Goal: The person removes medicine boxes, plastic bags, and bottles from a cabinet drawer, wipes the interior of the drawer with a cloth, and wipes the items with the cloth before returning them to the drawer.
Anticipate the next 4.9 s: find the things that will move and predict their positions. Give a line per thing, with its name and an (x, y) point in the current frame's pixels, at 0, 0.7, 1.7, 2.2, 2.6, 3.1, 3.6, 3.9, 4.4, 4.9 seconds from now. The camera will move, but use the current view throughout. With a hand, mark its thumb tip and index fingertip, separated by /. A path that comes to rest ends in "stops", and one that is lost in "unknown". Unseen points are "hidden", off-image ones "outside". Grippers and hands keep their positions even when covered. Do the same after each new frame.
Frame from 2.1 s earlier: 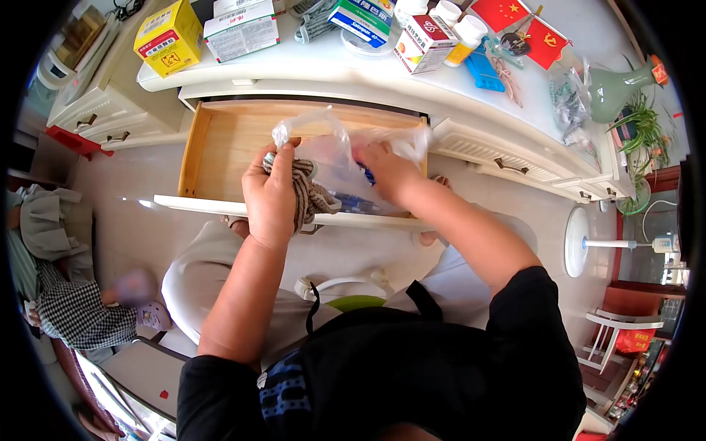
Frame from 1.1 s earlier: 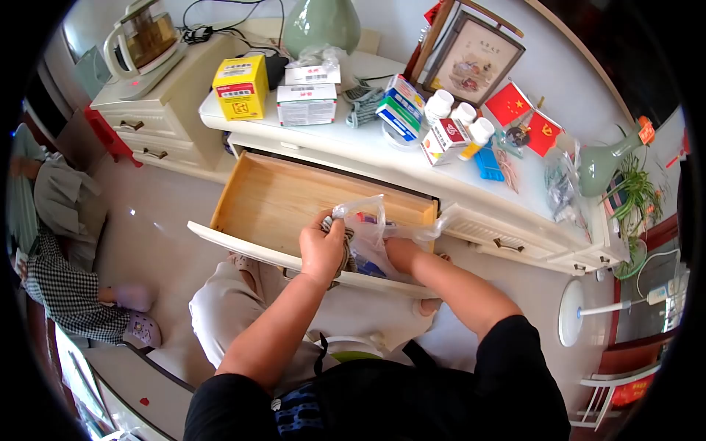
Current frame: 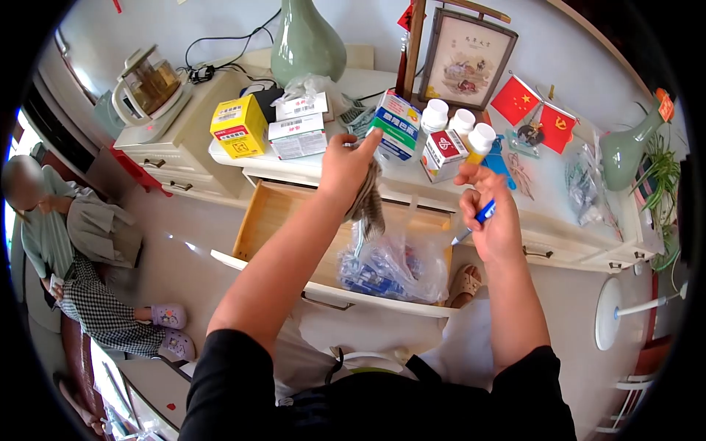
brown striped cloth: (367, 201) (380, 313) (370, 322) (372, 324) (370, 325) (368, 315) (371, 316) (370, 314) (367, 315) (306, 310)
blue and white pen: (475, 220) (477, 224) (427, 268) (439, 256) (429, 251) (438, 206) (457, 229) (449, 221) (422, 232) (403, 226)
blue and green Salonpas box: (396, 125) (395, 230) (383, 247) (392, 253) (386, 253) (373, 245) (369, 246) (367, 244) (373, 242) (360, 216)
left hand: (378, 134)/(354, 142) (383, 278)/(383, 247) (380, 281)/(384, 261) (385, 286)/(389, 265) (380, 284)/(384, 264) (371, 271)/(375, 258) (371, 270)/(373, 260) (369, 269)/(372, 257) (371, 273)/(374, 257) (371, 301)/(370, 276)
right hand: (495, 170)/(468, 173) (452, 213)/(438, 197) (391, 257)/(390, 255) (398, 245)/(399, 240) (399, 239)/(400, 236) (443, 209)/(419, 190) (476, 190)/(459, 241) (479, 188)/(442, 212) (398, 248)/(397, 240) (384, 237)/(392, 220)

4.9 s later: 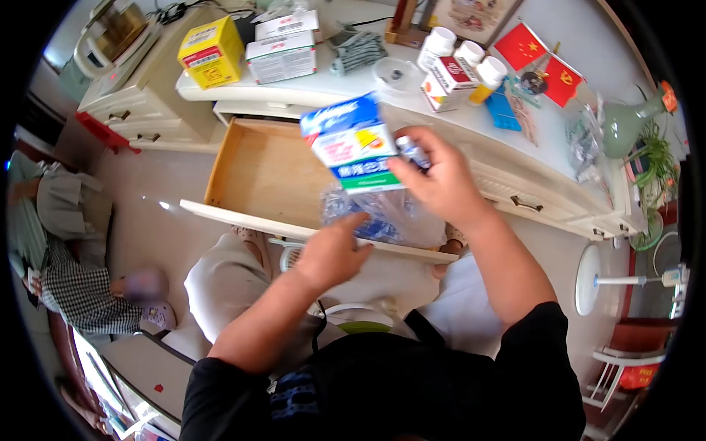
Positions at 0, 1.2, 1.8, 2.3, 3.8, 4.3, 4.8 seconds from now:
clear plastic bag of pens: (384, 218) (390, 207) (402, 202) (412, 205) (395, 213) (384, 208) (377, 208)
brown striped cloth: (291, 259) (361, 240) (351, 241) (359, 237) (364, 241) (299, 237) (301, 239)
blue and white pen: (413, 152) (398, 217) hidden hidden hidden hidden hidden
blue and green Salonpas box: (353, 146) (289, 164) stops
left hand: (367, 246)/(365, 215) (380, 212)/(362, 174) (339, 203)/(330, 189) (344, 206)/(333, 186) (364, 195)/(359, 197) (375, 216)/(367, 214) (379, 224)/(370, 222)
right hand: (391, 164)/(398, 144) (388, 199)/(397, 195) (445, 145)/(438, 148) (459, 156)/(466, 128) (423, 157)/(405, 154) (441, 149)/(427, 152) (436, 148)/(422, 153)

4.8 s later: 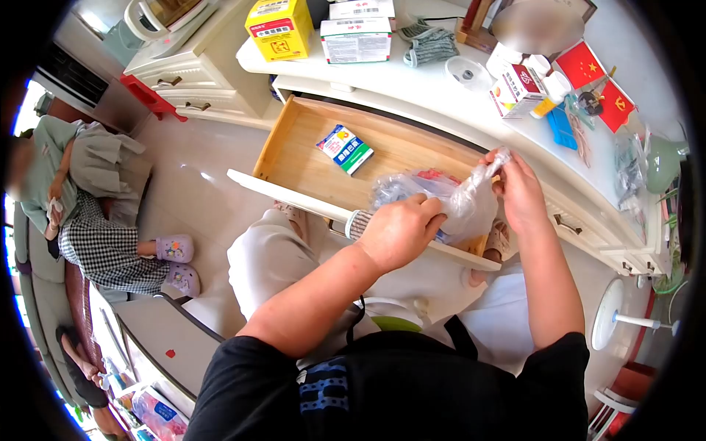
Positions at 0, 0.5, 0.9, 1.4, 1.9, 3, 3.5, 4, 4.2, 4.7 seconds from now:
clear plastic bag of pens: (439, 204) (442, 208) (432, 207) (429, 205) (427, 200) (417, 198) stops
brown striped cloth: (359, 225) (369, 244) (360, 267) (359, 264) (360, 256) (375, 259) (380, 267) (380, 266) (369, 257) (440, 225)
red and white medicine box: (517, 90) (517, 90) (517, 90) (517, 90) (517, 90) (514, 90) (409, 133) (393, 148) stops
left hand: (440, 221)/(431, 217) (396, 287)/(397, 288) (422, 288)/(415, 282) (424, 280)/(416, 275) (436, 253)/(428, 227) (443, 275)/(437, 262) (442, 294)/(440, 280) (440, 292)/(437, 283) (446, 253)/(443, 245) (392, 146)/(402, 142)
right hand: (503, 154)/(490, 156) (508, 169)/(502, 169) (480, 178)/(486, 147) (457, 215)/(467, 171) (457, 185)/(458, 192) (515, 102)/(535, 74) (411, 149)/(425, 105) (396, 157)/(401, 138) (398, 158)/(404, 135) (461, 203)/(448, 181)

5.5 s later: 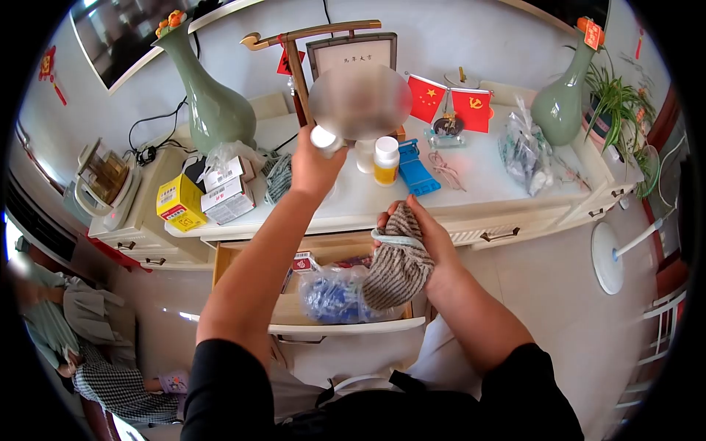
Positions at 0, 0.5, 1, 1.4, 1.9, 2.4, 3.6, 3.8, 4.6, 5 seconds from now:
brown striped cloth: (397, 262) (294, 302) (287, 308) (306, 289) (381, 264) (385, 270) (324, 309) (322, 320) (343, 327) (329, 383)
white pill bottle: (325, 140) (322, 322) (315, 319) (310, 317) (303, 253) (322, 250) stops
white pill bottle: (365, 155) (365, 155) (365, 155) (365, 155) (365, 155) (365, 155) hidden hidden (328, 310) (319, 254)
left hand: (345, 149)/(319, 129) (340, 326)/(333, 320) (326, 324)/(316, 300) (333, 323)/(298, 295) (318, 262)/(298, 243) (325, 258)/(320, 239) (357, 323)/(350, 297) (350, 335)/(344, 316) (352, 325)/(322, 291) (333, 264)/(314, 243)
right hand: (410, 195)/(394, 213) (297, 305)/(295, 289) (295, 311)/(285, 293) (316, 290)/(303, 293) (399, 228)/(369, 234) (399, 232)/(370, 237) (335, 321)/(324, 298) (328, 320)/(319, 302) (334, 284)/(318, 289) (332, 380)/(329, 373)

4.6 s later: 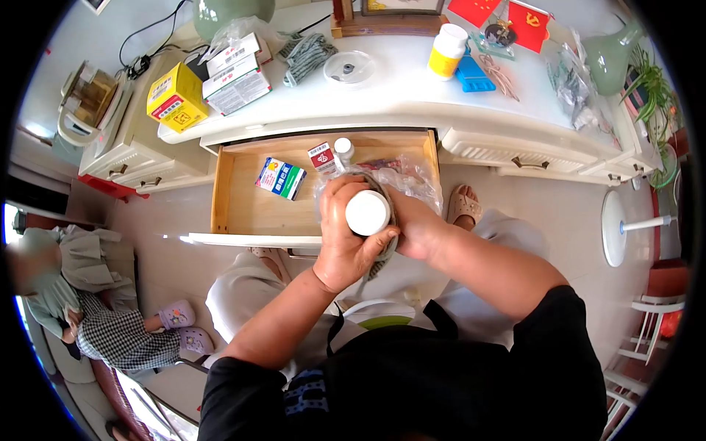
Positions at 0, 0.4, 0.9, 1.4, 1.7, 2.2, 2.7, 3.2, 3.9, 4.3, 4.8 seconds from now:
brown striped cloth: (384, 237) (367, 312) (376, 312) (368, 307) (412, 301) (409, 127) (354, 137) (342, 181) (385, 199) (395, 290) (402, 292)
white pill bottle: (367, 213) (348, 148) (376, 151) (368, 150) hidden hidden hidden (365, 148) stops
white bottle with yellow label: (447, 52) (447, 52) (447, 52) (447, 52) (447, 52) (406, 106) (342, 196) (282, 170) (369, 231) (384, 145) (405, 158)
left hand: (400, 233)/(367, 185) (366, 160)/(345, 133) (374, 161)/(375, 137) (367, 161)/(364, 138) (458, 83)/(430, 45) (426, 157)/(420, 120) (327, 195)/(334, 163) (237, 169)/(286, 147) (365, 218)/(381, 201) (389, 158)/(376, 127) (401, 175)/(410, 149)
right hand: (376, 179)/(353, 187) (372, 309)/(366, 299) (391, 318)/(385, 304) (382, 314)/(373, 297) (425, 297)/(397, 286) (420, 147)/(420, 103) (361, 141)/(349, 110) (351, 148)/(341, 141) (371, 210)/(377, 190) (402, 296)/(400, 273) (410, 284)/(409, 273)

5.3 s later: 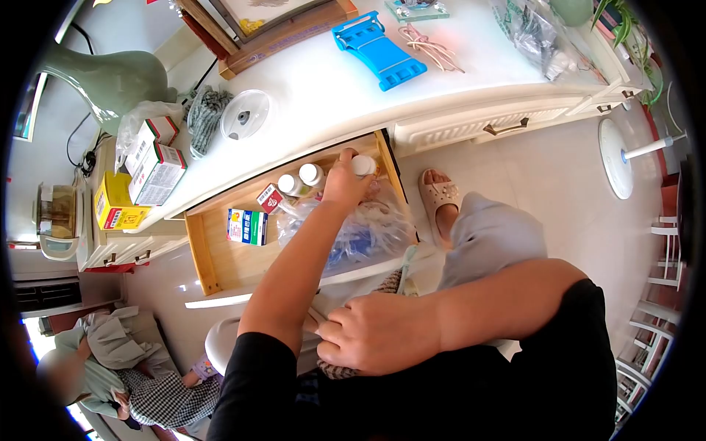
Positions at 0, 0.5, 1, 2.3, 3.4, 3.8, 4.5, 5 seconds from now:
brown striped cloth: (340, 364) (331, 353) (332, 363) (338, 383) (436, 90) (356, 212) (295, 253) (318, 236)
round clear plastic container: (246, 115) (246, 115) (253, 149) hidden (337, 184) stops
blue plastic phone stand: (378, 51) (378, 51) (378, 51) (378, 51) (244, 204) (207, 236) (211, 245) (252, 236)
coiled pink cable: (431, 49) (431, 49) (431, 49) (431, 49) (387, 61) (315, 198) (280, 278) (280, 278)
left hand: (373, 176)/(358, 154) (324, 183)/(317, 166) (245, 181)/(247, 161) (397, 107)/(398, 61) (202, 237)/(216, 212) (180, 264)/(187, 244) (193, 262)/(197, 249) (257, 254)/(249, 236)
right hand: (354, 353)/(342, 343) (347, 360)/(330, 340) (346, 372)/(325, 352) (351, 386)/(338, 366) (415, 91)/(419, 69) (338, 203)/(332, 182) (280, 257)/(273, 235) (295, 225)/(288, 204)

